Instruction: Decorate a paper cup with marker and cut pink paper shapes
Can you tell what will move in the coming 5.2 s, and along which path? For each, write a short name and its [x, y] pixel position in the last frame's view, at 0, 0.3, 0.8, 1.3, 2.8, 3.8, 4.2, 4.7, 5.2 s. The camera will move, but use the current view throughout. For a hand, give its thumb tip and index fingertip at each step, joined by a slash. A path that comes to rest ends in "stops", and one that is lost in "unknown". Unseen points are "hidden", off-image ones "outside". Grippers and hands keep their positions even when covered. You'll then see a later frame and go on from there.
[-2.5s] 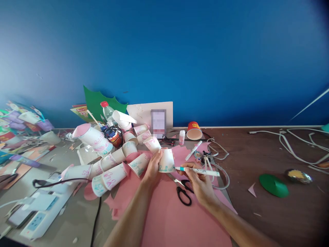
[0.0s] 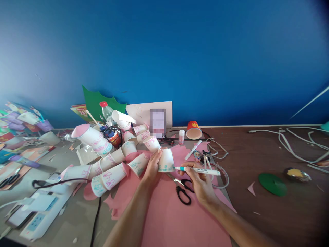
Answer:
white marker with teal band: [198, 171] [198, 171] [198, 171] [198, 171] [197, 171] [200, 169] [198, 175] [196, 179] [197, 178]
right hand: [185, 166]/[183, 168] [185, 166]/[182, 169] [185, 166]/[182, 169] [185, 166]/[182, 169] [184, 167]/[182, 171] [191, 164]/[185, 160] [186, 169]/[180, 168] [182, 172]/[177, 172] [183, 172]/[177, 171]

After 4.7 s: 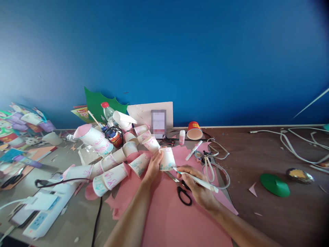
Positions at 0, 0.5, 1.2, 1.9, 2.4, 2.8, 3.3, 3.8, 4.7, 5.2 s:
white marker with teal band: [196, 180] [197, 179] [201, 173] [199, 175] [198, 178] [195, 180] [196, 179] [198, 178] [202, 173] [203, 172]
right hand: [182, 173]/[177, 172] [183, 172]/[178, 171] [189, 167]/[183, 167] [187, 168]/[182, 168] [184, 171]/[178, 173] [182, 173]/[177, 175] [183, 173]/[178, 174] [185, 171]/[180, 173] [188, 167]/[184, 169] [190, 164]/[186, 165]

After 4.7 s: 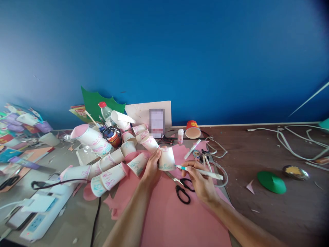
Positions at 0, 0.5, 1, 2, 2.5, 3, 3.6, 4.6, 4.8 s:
white marker with teal band: [200, 172] [201, 170] [195, 172] [198, 168] [192, 175] [192, 180] [193, 183] [195, 181] [195, 179]
left hand: [161, 149]/[166, 147] [160, 148]/[167, 147] [159, 149]/[167, 154] [162, 150]/[166, 148] [163, 153]/[168, 152] stops
right hand: [187, 165]/[183, 168] [189, 163]/[184, 164] [185, 169]/[179, 164] [190, 162]/[187, 157] [183, 166]/[179, 158] [184, 173]/[177, 166] [180, 176]/[175, 176] [182, 174]/[177, 174] [182, 172]/[177, 173]

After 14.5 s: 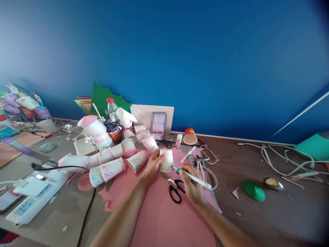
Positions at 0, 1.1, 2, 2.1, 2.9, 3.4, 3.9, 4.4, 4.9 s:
right hand: [182, 170]/[179, 172] [181, 171]/[178, 173] [180, 171]/[177, 173] [180, 171]/[177, 173] [180, 172]/[178, 173] [182, 171]/[179, 173] [182, 170]/[179, 173] [182, 168]/[180, 172] [186, 165]/[183, 166]

